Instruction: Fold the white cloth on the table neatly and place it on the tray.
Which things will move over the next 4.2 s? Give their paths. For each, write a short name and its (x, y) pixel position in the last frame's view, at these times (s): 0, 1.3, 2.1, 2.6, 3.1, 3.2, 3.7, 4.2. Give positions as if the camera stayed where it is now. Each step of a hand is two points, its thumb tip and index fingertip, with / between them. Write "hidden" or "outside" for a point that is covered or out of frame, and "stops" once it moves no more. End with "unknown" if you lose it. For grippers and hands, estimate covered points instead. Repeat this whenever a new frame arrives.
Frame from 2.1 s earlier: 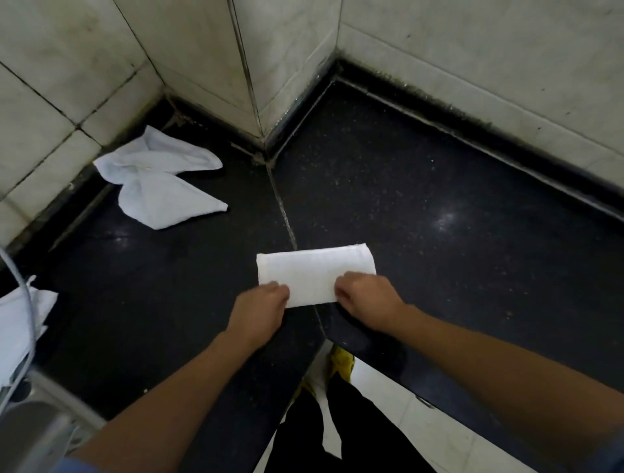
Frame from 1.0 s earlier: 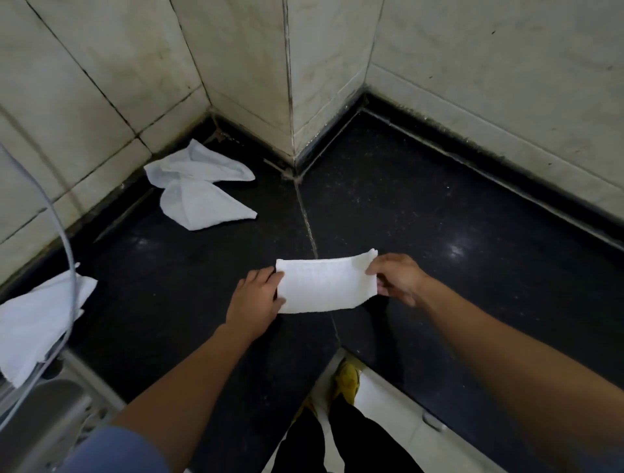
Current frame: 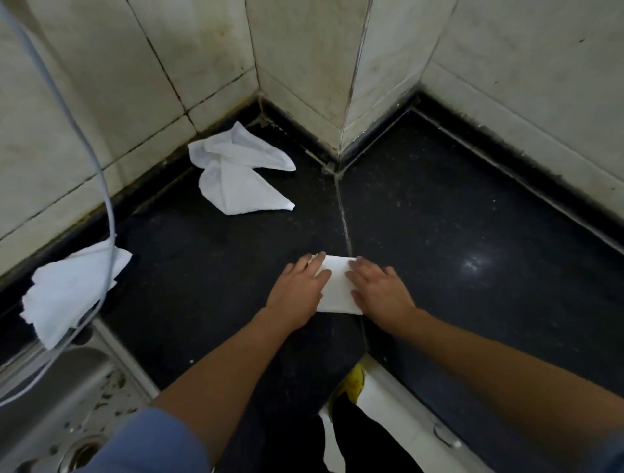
white cloth: (336, 285) (360, 301) outside hidden hidden hidden hidden hidden
left hand: (321, 290)/(328, 266) (273, 304)/(279, 280) outside outside unknown
right hand: (357, 295)/(352, 274) (359, 295)/(358, 273) outside unknown

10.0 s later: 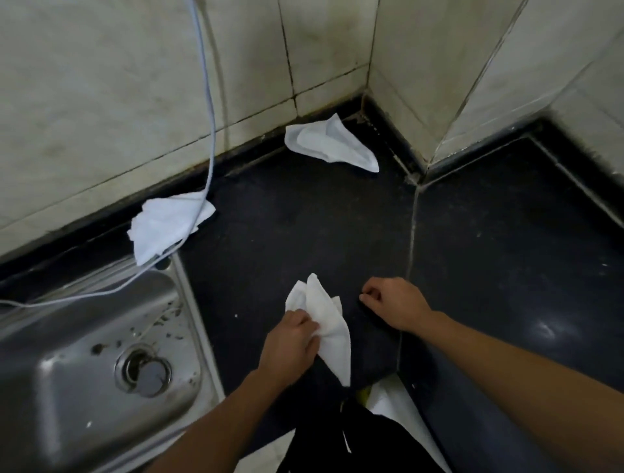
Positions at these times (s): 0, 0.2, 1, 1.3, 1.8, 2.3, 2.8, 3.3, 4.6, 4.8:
white cloth: (324, 324) (322, 323) (333, 315) (332, 311) (343, 308) (326, 316) (320, 325) (321, 305) (330, 309) (332, 306)
left hand: (319, 334)/(320, 327) (288, 301)/(288, 293) (273, 297)/(266, 317) (300, 326)/(289, 335) (323, 315)/(318, 297) (283, 308)/(279, 313) (289, 285)/(281, 276) (297, 341)/(297, 342) (277, 292)/(276, 291) (279, 288)/(277, 287)
right hand: (361, 294)/(362, 290) (347, 297)/(349, 294) (373, 292)/(383, 292) (351, 362)/(352, 338) (364, 321)/(358, 302) (367, 324)/(361, 302) (366, 284)/(369, 271) (366, 352)/(364, 343) (377, 282)/(376, 279) (375, 274)/(378, 270)

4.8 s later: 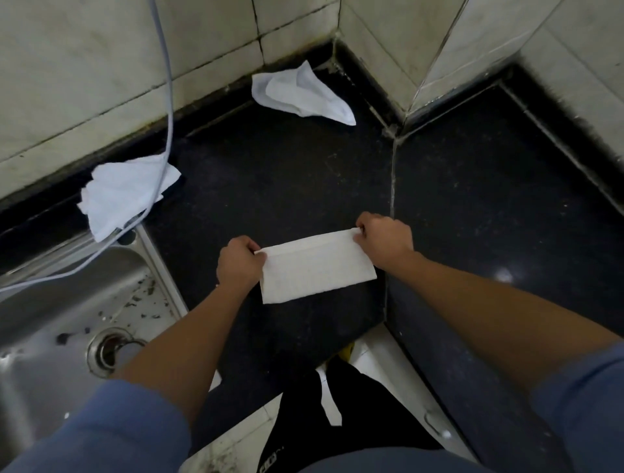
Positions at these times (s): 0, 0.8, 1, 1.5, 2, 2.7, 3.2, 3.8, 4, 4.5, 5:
white cloth: (317, 266) (314, 268) (316, 267) (280, 274) (281, 275) (282, 275) (289, 278) (509, 375) outside outside hidden
left hand: (261, 253)/(259, 251) (273, 294)/(273, 265) (273, 292)/(273, 262) (214, 294)/(206, 283) (269, 296)/(265, 264) (252, 294)/(249, 264) (212, 301)/(215, 279) (408, 297)/(417, 281) (570, 438)/(578, 417) outside unknown
right hand: (359, 230)/(361, 226) (356, 254)/(367, 243) (353, 249)/(357, 252) (263, 274)/(270, 269) (295, 267)/(284, 244) (297, 265)/(293, 255) (294, 264)/(293, 256) (527, 368)/(527, 350) outside outside unknown

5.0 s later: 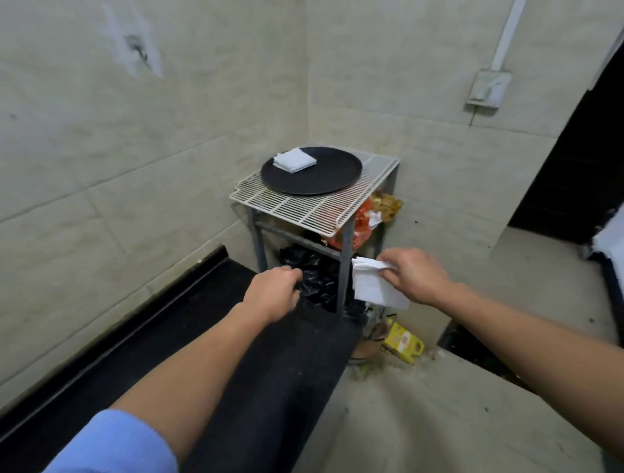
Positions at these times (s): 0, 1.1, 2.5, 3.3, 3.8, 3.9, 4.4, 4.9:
white cloth: (376, 284) (338, 169) (317, 169) hidden hidden hidden hidden hidden
left hand: (299, 288)/(298, 279) (306, 180)/(300, 175) (298, 182)/(291, 179) (194, 468)/(185, 471) unknown
right hand: (379, 269)/(378, 265) (332, 157)/(331, 157) (311, 169)/(302, 167) (206, 355)/(190, 354) outside outside unknown

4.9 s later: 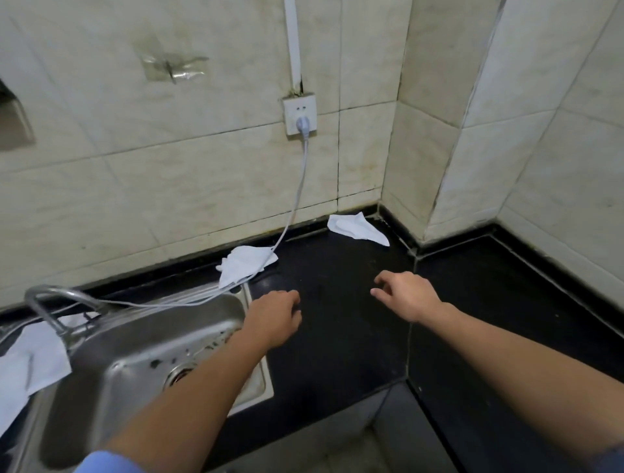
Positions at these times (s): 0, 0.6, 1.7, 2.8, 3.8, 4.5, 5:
white cloth: (357, 228) (355, 223) (323, 318) (338, 335) (342, 335) (347, 347) (348, 339)
left hand: (299, 309)/(297, 303) (303, 265)/(300, 265) (269, 311)/(268, 312) (300, 346)/(296, 348) (328, 355)/(328, 356) (317, 379)/(320, 381) (307, 317)/(311, 317)
right hand: (371, 289)/(375, 281) (361, 238)/(363, 233) (340, 326)/(337, 320) (378, 296)/(377, 296) (386, 371)/(384, 364) (390, 370)/(389, 372) (386, 319)/(383, 314)

